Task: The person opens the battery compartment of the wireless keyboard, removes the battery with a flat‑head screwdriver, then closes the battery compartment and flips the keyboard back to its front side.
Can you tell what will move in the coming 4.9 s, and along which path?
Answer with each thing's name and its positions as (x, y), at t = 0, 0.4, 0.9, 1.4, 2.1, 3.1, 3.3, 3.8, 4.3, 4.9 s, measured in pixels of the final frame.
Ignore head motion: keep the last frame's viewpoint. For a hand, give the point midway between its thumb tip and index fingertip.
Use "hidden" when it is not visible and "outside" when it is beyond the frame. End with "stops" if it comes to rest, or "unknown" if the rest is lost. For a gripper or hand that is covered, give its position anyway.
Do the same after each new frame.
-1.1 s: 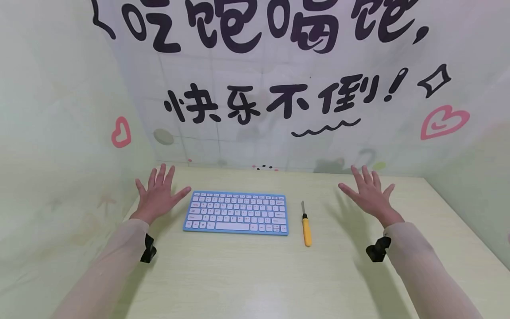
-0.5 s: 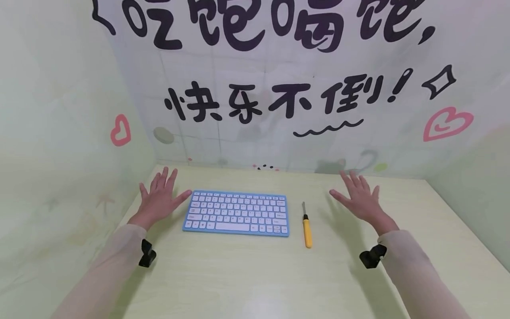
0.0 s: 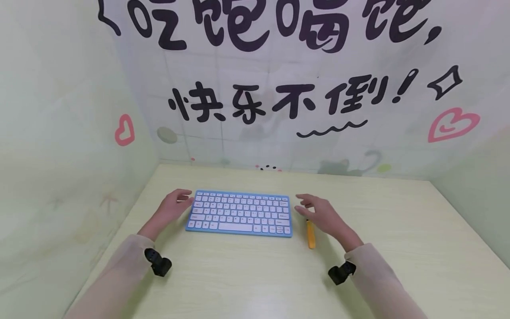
blue wireless keyboard with white keys: (240, 214) (240, 214) (241, 213) (240, 214) (239, 210) (243, 207) (243, 206) (243, 204) (241, 202) (234, 199)
left hand: (191, 195) (194, 199) (195, 199) (195, 202) (194, 197) (193, 188) (193, 186) (192, 181) (189, 177) (177, 173)
right hand: (298, 203) (286, 210) (286, 205) (286, 207) (287, 204) (291, 199) (291, 200) (292, 199) (289, 199) (281, 200)

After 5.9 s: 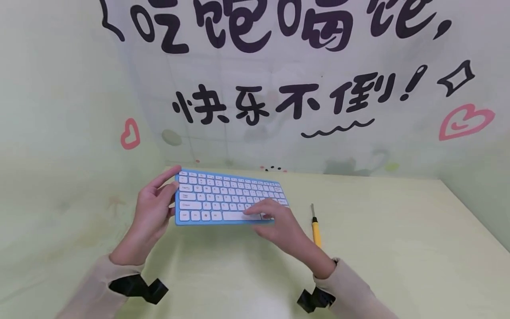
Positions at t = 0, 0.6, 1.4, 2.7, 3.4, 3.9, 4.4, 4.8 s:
blue wireless keyboard with white keys: (233, 198) (242, 196) (245, 189) (247, 174) (259, 176) (261, 175) (263, 170) (265, 166)
left hand: (176, 173) (184, 175) (199, 170) (219, 149) (230, 142) (235, 158) (229, 177) (229, 189)
right hand: (248, 220) (244, 221) (255, 208) (271, 195) (278, 189) (278, 188) (281, 184) (282, 181)

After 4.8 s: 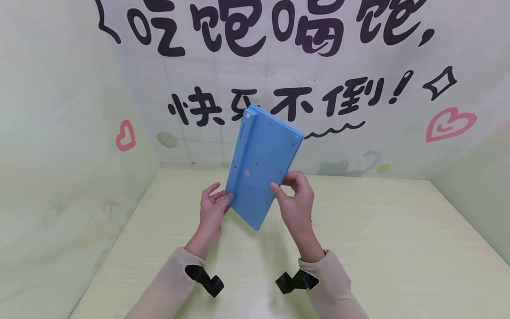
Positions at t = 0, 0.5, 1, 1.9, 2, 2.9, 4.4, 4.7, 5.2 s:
blue wireless keyboard with white keys: (261, 167) (265, 154) (269, 150) (276, 161) (275, 161) (261, 163) (247, 187) (248, 195) (245, 208)
small blue battery cover: (244, 129) (254, 114) (264, 106) (282, 116) (283, 117) (274, 115) (270, 146) (272, 156) (274, 174)
left hand: (225, 190) (228, 196) (228, 194) (225, 197) (223, 197) (203, 200) (185, 209) (188, 212) (189, 217)
right hand: (278, 181) (280, 170) (283, 166) (294, 167) (294, 168) (289, 177) (310, 162) (304, 169) (296, 189)

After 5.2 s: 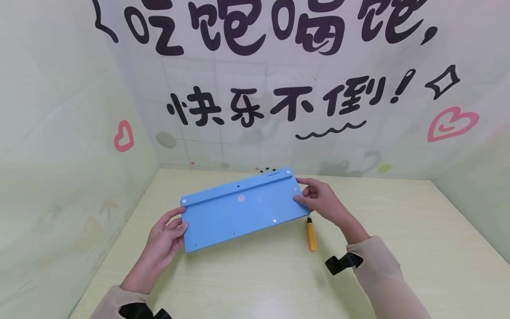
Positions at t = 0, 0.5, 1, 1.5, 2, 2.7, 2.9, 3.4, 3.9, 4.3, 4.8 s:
blue wireless keyboard with white keys: (245, 209) (243, 219) (238, 222) (236, 222) stops
small blue battery cover: (274, 175) (275, 188) (271, 200) (269, 202) (268, 206) stops
left hand: (188, 218) (188, 220) (187, 217) (187, 214) (187, 218) (188, 220) (190, 219) (205, 207) (237, 205) (254, 204) (269, 208)
right hand: (297, 189) (295, 205) (289, 216) (284, 221) (282, 224) stops

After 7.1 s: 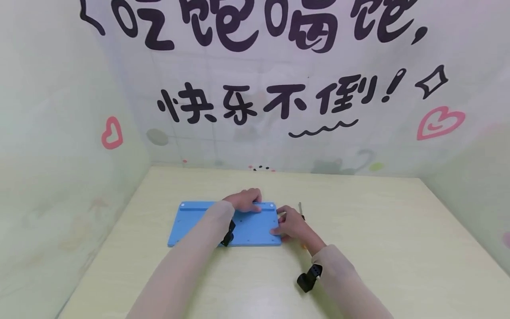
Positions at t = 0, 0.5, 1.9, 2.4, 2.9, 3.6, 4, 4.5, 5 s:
small blue battery cover: (263, 205) (263, 205) (262, 205) (262, 205) (259, 201) (248, 194) stops
left hand: (261, 207) (260, 208) (260, 206) (258, 204) (255, 198) (245, 193) stops

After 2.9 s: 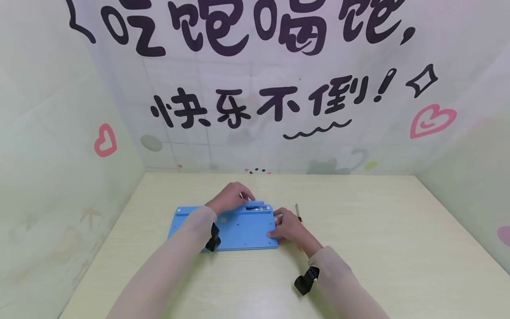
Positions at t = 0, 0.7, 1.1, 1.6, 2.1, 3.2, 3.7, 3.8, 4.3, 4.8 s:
small blue battery cover: (255, 204) (245, 197) stops
left hand: (251, 201) (241, 196) (240, 196) (240, 197) (240, 198) (240, 198) (240, 206) stops

